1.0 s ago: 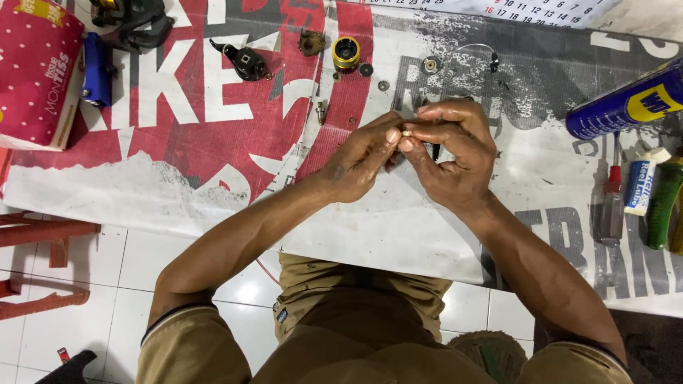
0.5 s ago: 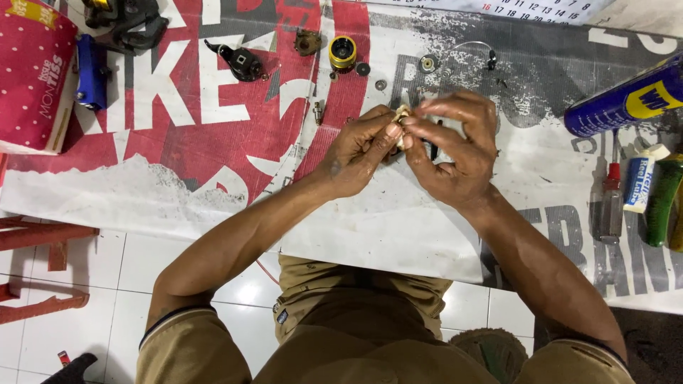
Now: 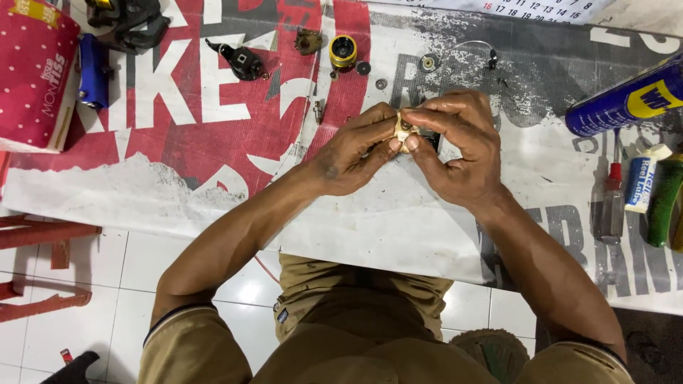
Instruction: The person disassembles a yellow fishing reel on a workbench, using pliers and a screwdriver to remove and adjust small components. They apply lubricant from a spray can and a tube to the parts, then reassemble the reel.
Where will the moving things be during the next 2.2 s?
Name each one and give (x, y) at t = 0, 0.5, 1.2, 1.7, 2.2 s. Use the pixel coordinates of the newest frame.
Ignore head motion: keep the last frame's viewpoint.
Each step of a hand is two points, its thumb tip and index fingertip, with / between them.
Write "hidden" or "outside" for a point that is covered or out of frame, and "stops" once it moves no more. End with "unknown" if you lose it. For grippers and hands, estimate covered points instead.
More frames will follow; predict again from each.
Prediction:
stained white tissue: (402, 132) (410, 121) (393, 119) (396, 137) (394, 125)
left hand: (401, 139)/(406, 148) (389, 122)/(404, 97) (395, 124)/(394, 100) (392, 131)/(400, 110) (395, 131)/(399, 108)
right hand: (414, 132)/(407, 113) (444, 118)/(439, 108) (417, 132)/(418, 129) (410, 135)/(408, 133) (405, 134)/(407, 126)

